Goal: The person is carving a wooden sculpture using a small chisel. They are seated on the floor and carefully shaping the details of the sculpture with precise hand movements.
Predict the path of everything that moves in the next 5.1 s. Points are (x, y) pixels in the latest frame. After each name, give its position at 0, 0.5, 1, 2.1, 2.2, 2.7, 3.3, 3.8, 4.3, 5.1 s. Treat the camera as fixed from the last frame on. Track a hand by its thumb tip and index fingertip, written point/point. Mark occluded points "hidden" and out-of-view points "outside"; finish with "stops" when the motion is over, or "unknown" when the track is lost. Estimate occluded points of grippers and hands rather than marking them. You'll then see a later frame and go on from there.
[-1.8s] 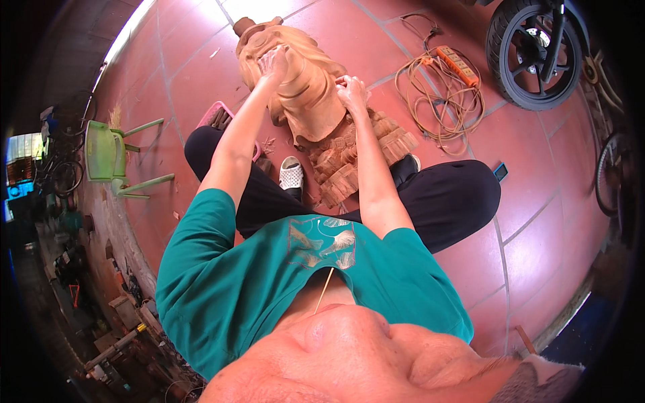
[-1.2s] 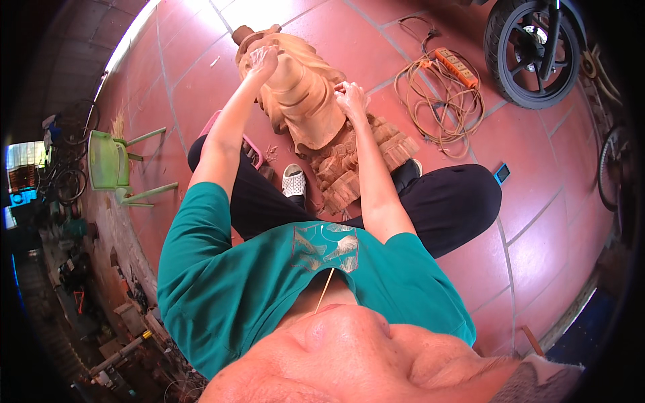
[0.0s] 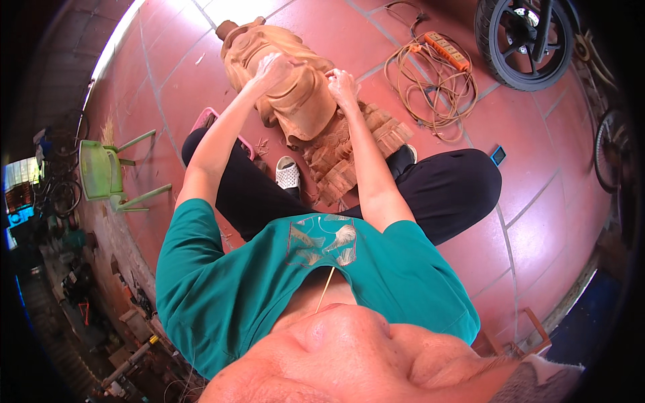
small metal chisel: (296, 63) (302, 53) (311, 51) (320, 59) (315, 61) (320, 60) (322, 67) (338, 92) (332, 71) (321, 61)
left hand: (291, 60)/(292, 61) (299, 60)/(302, 56) (249, 51)/(250, 44) (267, 50)/(268, 41) (269, 50)/(269, 41) (269, 56)/(270, 46) (278, 66)/(278, 56) (280, 68)/(281, 56) (281, 69)/(282, 59) (283, 70)/(284, 70)
right hand: (333, 77)/(327, 75) (320, 67)/(321, 76) (320, 53)/(318, 47) (330, 59)/(327, 58) (327, 60)/(322, 60) (330, 62)/(320, 61) (327, 69)/(322, 71) (327, 79)/(331, 75) (331, 76)/(332, 70) (318, 64)/(322, 63)

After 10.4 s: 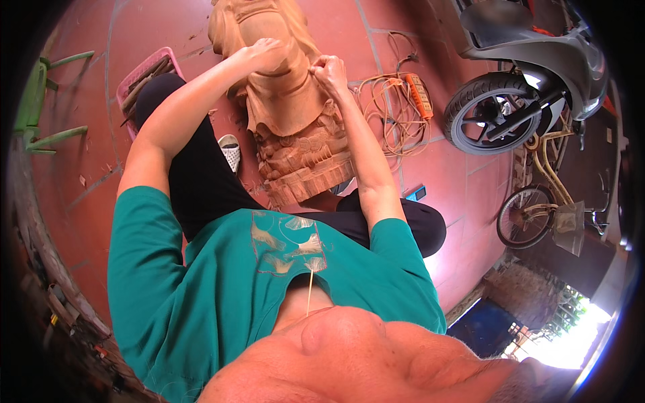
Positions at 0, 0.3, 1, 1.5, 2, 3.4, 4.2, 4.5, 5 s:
small metal chisel: (314, 65) (313, 58) (315, 68) (315, 66) (315, 61) (308, 79) (312, 90) (309, 85) (312, 78)
left hand: (275, 55)/(280, 52) (276, 55)/(278, 53) (275, 55)/(278, 53) (277, 54)/(277, 52) (277, 52)/(277, 50) (262, 53)/(268, 47) (277, 53)/(284, 45) (264, 47)/(271, 40) (262, 50)/(272, 39)
right hand: (310, 65)/(313, 64) (308, 59)/(312, 59) (310, 68)/(313, 70) (311, 67)/(315, 68) (311, 63)/(316, 65) (306, 77)/(309, 78) (306, 85)/(312, 86) (308, 79)/(312, 81) (313, 70)/(314, 68)

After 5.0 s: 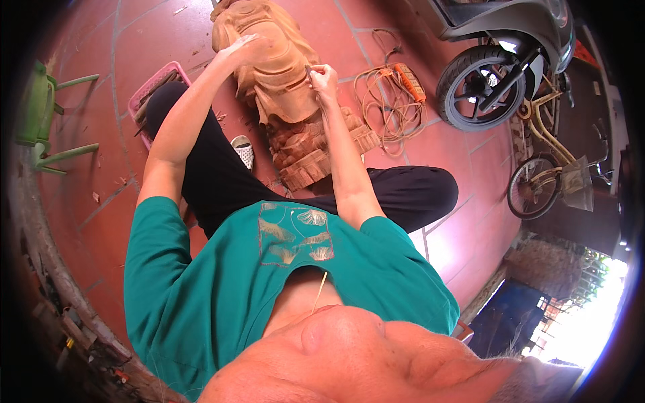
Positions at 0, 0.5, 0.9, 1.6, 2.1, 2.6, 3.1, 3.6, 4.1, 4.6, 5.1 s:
small metal chisel: (310, 77) (296, 75) (284, 89) (286, 85) (296, 82) (287, 86) (291, 84) (301, 74) stops
left hand: (264, 55)/(271, 46) (284, 81)/(289, 69) (274, 96)/(279, 87) (276, 93)/(282, 85) (290, 85)/(289, 81) (282, 91)/(284, 87) (284, 89)/(285, 86) (295, 81)/(300, 74) (298, 77)/(301, 74) (298, 77)/(301, 73) (298, 80)/(298, 78)
right hand: (310, 69)/(311, 68) (306, 76)/(310, 68) (324, 81)/(327, 78) (321, 80)/(319, 79) unknown

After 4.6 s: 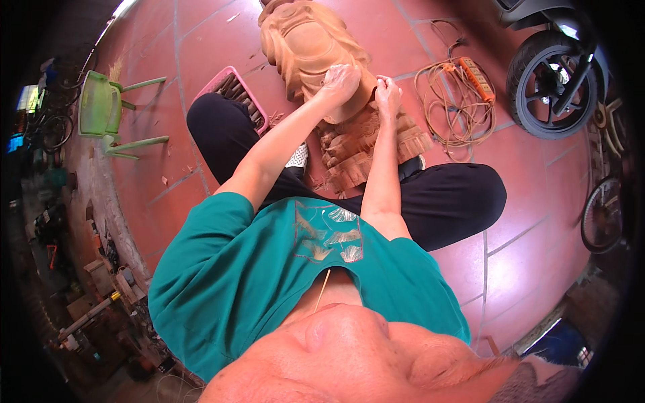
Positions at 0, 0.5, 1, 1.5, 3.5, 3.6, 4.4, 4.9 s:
small metal chisel: (356, 68) (354, 69) (334, 89) (353, 75) (349, 74) (349, 74) (342, 80) (342, 77)
left hand: (350, 76)/(354, 72) (350, 79)/(351, 76) (331, 90)/(332, 88) (350, 80)/(351, 78) (344, 73)/(340, 77) (344, 74)/(339, 77) (338, 78)/(334, 80) (341, 72)/(337, 73)

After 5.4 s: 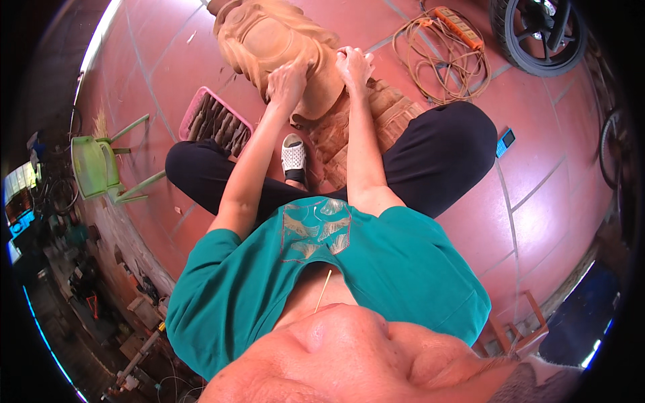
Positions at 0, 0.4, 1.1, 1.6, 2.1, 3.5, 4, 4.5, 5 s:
small metal chisel: (310, 65) (305, 69) (304, 70) (304, 57) (303, 55) (301, 58) (302, 57) (298, 52) (311, 65)
left hand: (307, 62)/(303, 65) (304, 69)/(300, 72) (300, 74)/(297, 73) (301, 58)/(298, 62) (301, 55)/(297, 58) (300, 59)/(296, 63) (301, 56)/(297, 60) (296, 48)/(293, 53) (307, 60)/(302, 62)

